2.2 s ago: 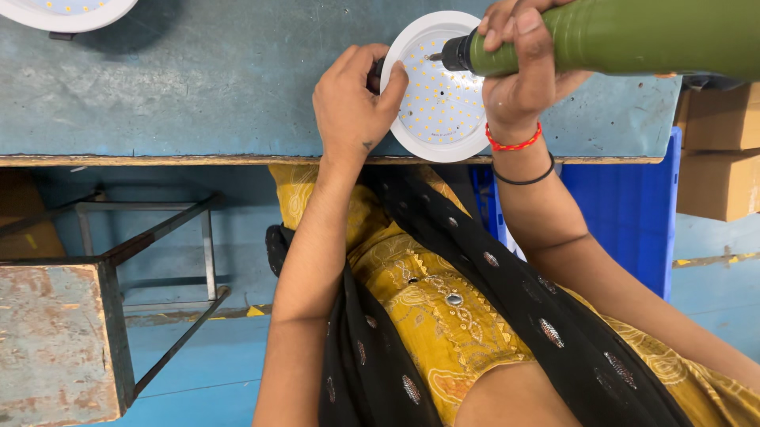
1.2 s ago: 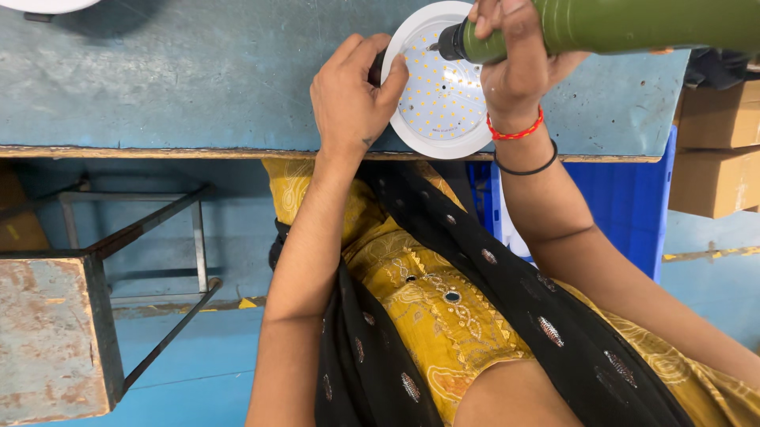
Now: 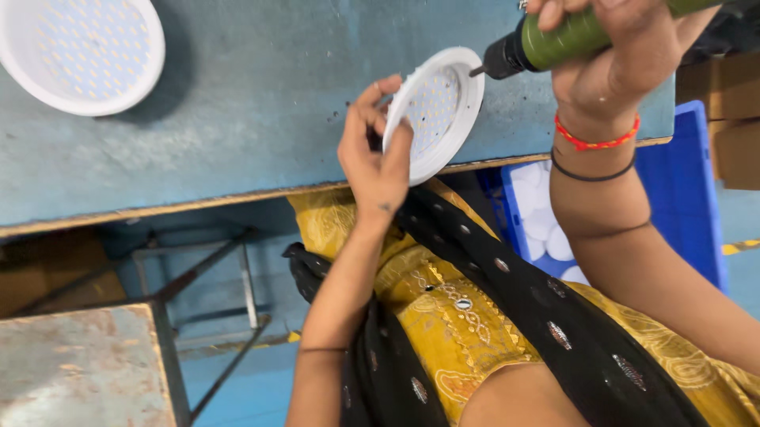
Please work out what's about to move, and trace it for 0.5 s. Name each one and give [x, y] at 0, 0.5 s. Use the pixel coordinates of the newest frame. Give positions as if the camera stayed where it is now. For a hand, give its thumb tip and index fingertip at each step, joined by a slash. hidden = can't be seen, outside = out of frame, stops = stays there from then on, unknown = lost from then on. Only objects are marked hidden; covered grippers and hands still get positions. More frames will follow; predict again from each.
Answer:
round white LED light housing: [433, 116] [455, 153]
left hand: [399, 119]/[385, 132] [402, 154]/[381, 161]

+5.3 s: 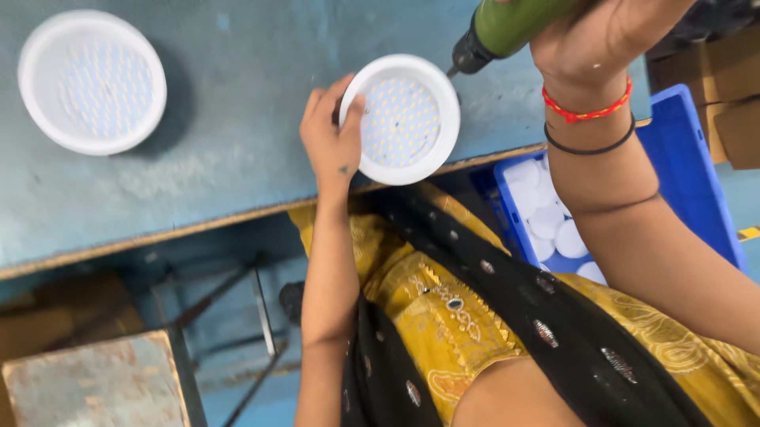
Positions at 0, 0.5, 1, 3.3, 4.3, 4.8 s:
round white LED light housing: [399, 120] [395, 150] [392, 139] [388, 120] [400, 109] [373, 140]
left hand: [361, 93]/[352, 72] [360, 121]/[351, 103] [348, 123]/[346, 107] [336, 96]/[340, 95] [346, 81]/[346, 76] unknown

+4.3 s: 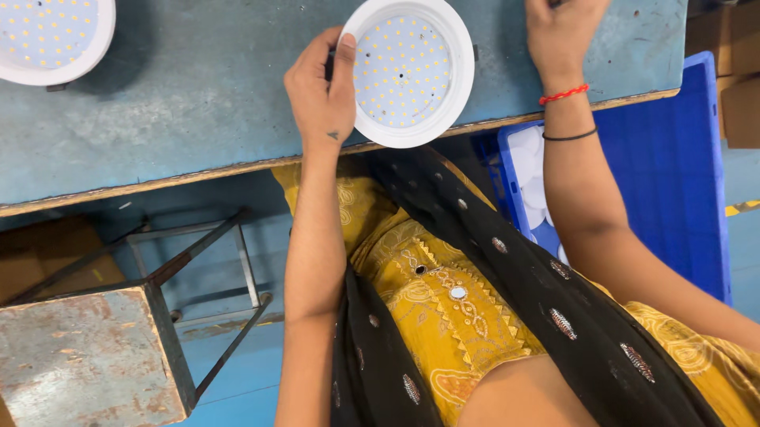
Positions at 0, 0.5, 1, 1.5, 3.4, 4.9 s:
round white LED light housing: [405, 70] [378, 99] [356, 122] [351, 109] [420, 103] [420, 103]

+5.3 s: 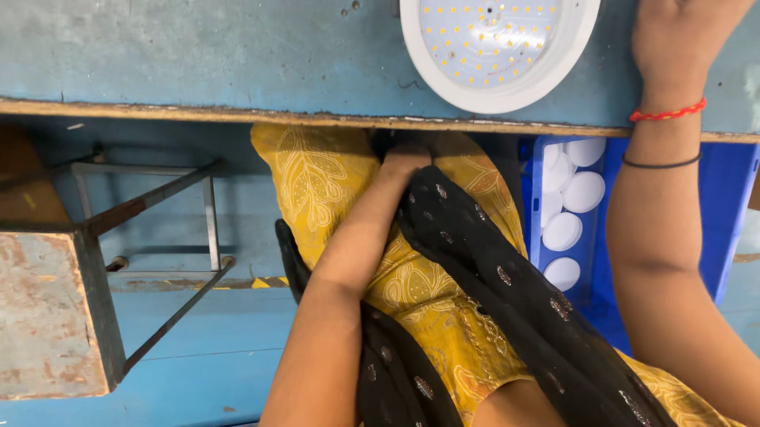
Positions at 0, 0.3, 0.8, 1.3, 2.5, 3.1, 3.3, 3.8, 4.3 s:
round white LED light housing: [499, 33] [499, 33] [499, 33] [440, 30] [466, 67] [490, 64] [493, 65] [492, 64] [487, 67]
left hand: [438, 160]/[435, 146] [436, 150]/[436, 134] [382, 202]/[386, 171] outside outside [414, 0]/outside outside outside outside

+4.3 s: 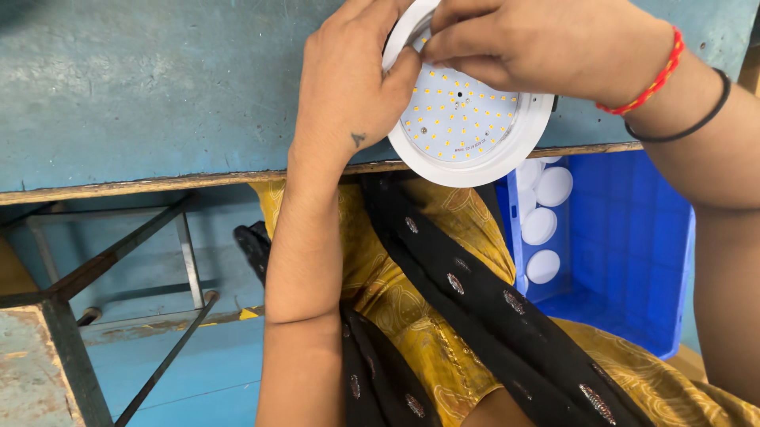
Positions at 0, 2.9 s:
left hand: [406, 50]/[416, 5] [390, 54]/[402, 37]
right hand: [456, 72]/[434, 53] [588, 134]/[567, 129]

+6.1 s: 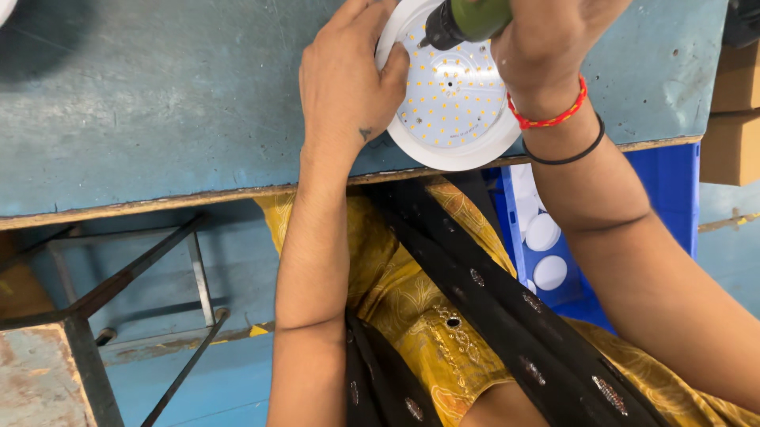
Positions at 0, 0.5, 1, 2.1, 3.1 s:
round white LED light housing: [451, 81] [451, 81] [458, 96] [460, 61] [448, 67]
left hand: [400, 46]/outside [400, 49]/[401, 5] [389, 110]/[362, 49] [408, 16]/outside [398, 26]/outside

